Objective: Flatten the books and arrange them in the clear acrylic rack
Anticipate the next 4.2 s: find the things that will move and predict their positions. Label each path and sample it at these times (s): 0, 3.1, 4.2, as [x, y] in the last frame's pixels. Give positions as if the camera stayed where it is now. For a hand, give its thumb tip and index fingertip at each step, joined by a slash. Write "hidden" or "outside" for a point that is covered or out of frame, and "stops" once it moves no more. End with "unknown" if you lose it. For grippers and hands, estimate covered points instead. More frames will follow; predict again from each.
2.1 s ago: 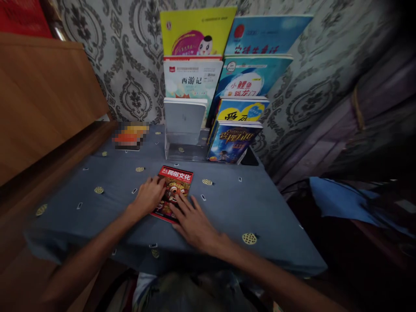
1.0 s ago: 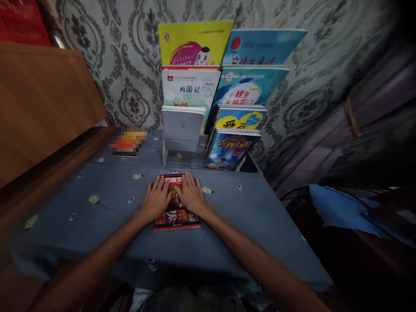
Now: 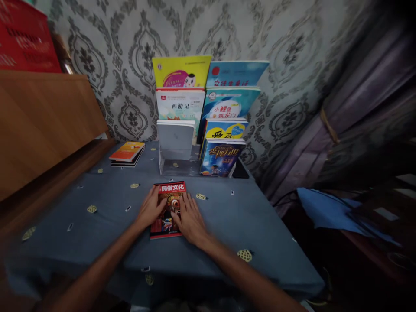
red book with dragon mask cover: [168, 208] [178, 132] [178, 135]
right hand: [172, 211]/[178, 196] [195, 138]/[192, 129] [189, 146]/[191, 135]

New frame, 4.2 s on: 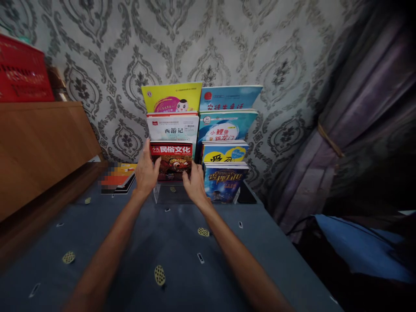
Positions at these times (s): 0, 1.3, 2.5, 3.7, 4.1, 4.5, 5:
orange and yellow book: [119, 176] [119, 176] [119, 176] hidden [114, 193] [119, 212] [124, 227]
left hand: [160, 157]/[150, 139] [155, 161]/[155, 152] [135, 183]/[131, 176] unknown
right hand: [185, 172]/[187, 159] [181, 174]/[187, 160] [177, 207]/[178, 187] [171, 238]/[166, 222] stops

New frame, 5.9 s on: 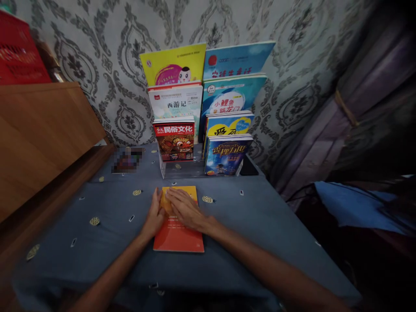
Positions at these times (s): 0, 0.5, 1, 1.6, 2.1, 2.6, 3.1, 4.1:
orange and yellow book: [179, 217] [183, 220] [184, 220] [185, 205] [186, 204] [188, 204] [186, 206] [174, 263]
left hand: [163, 208]/[157, 187] [167, 211]/[165, 192] [169, 210]/[170, 194] [176, 195]/[178, 184] [193, 199]/[198, 187] [197, 226]/[210, 219] [195, 242]/[211, 235] [178, 307]/[199, 294]
right hand: [172, 206]/[163, 196] [174, 208]/[170, 192] [188, 206]/[186, 189] [190, 188]/[186, 179] [197, 176]/[190, 174] [196, 177]/[189, 175] [191, 185]/[187, 179] [190, 249]/[183, 223]

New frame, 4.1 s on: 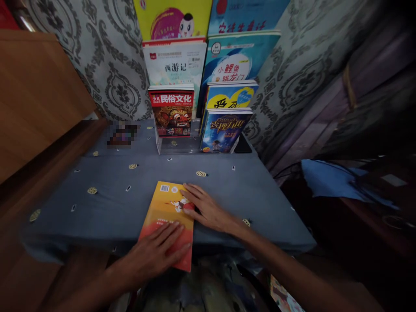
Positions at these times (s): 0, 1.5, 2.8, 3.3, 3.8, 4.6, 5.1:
orange and yellow book: [170, 221] [178, 185] [179, 183] [179, 183] [173, 182] [167, 178] [168, 178]
left hand: [172, 253]/[190, 244] [158, 170]/[163, 154] [190, 192]/[199, 183] [185, 215]/[201, 213] [191, 223]/[188, 215] [183, 191]/[181, 181] [181, 185]/[180, 184]
right hand: [184, 212]/[178, 191] [164, 181]/[156, 173] [190, 164]/[185, 157] [191, 164]/[185, 157] [192, 162]/[187, 160] [191, 164]/[191, 175] [196, 160]/[191, 170]

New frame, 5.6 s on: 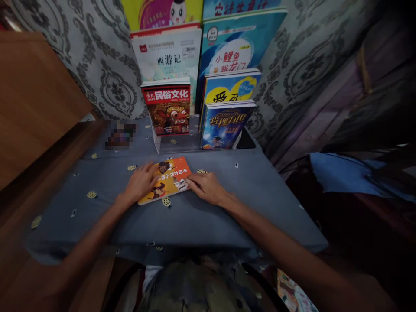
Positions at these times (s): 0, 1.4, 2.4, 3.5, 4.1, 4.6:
left hand: [159, 175]/[160, 168] [171, 200]/[176, 190] [161, 195]/[158, 173] [188, 177]/[192, 162] [187, 212]/[196, 194] [184, 214]/[197, 204]
right hand: [186, 180]/[186, 187] [179, 188]/[168, 187] [182, 217]/[173, 204] [184, 216]/[173, 203] [196, 192]/[186, 184] unknown

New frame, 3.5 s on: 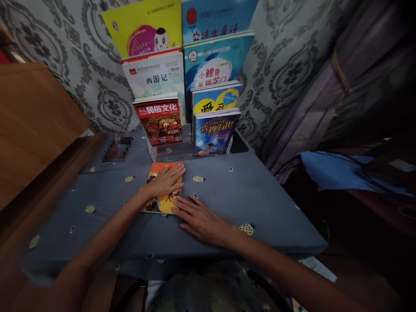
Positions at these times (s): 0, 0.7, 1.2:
left hand: [183, 184]/[187, 169] [184, 220]/[192, 201] [181, 222]/[194, 212]
right hand: [181, 225]/[169, 212] [191, 199]/[181, 192] unknown

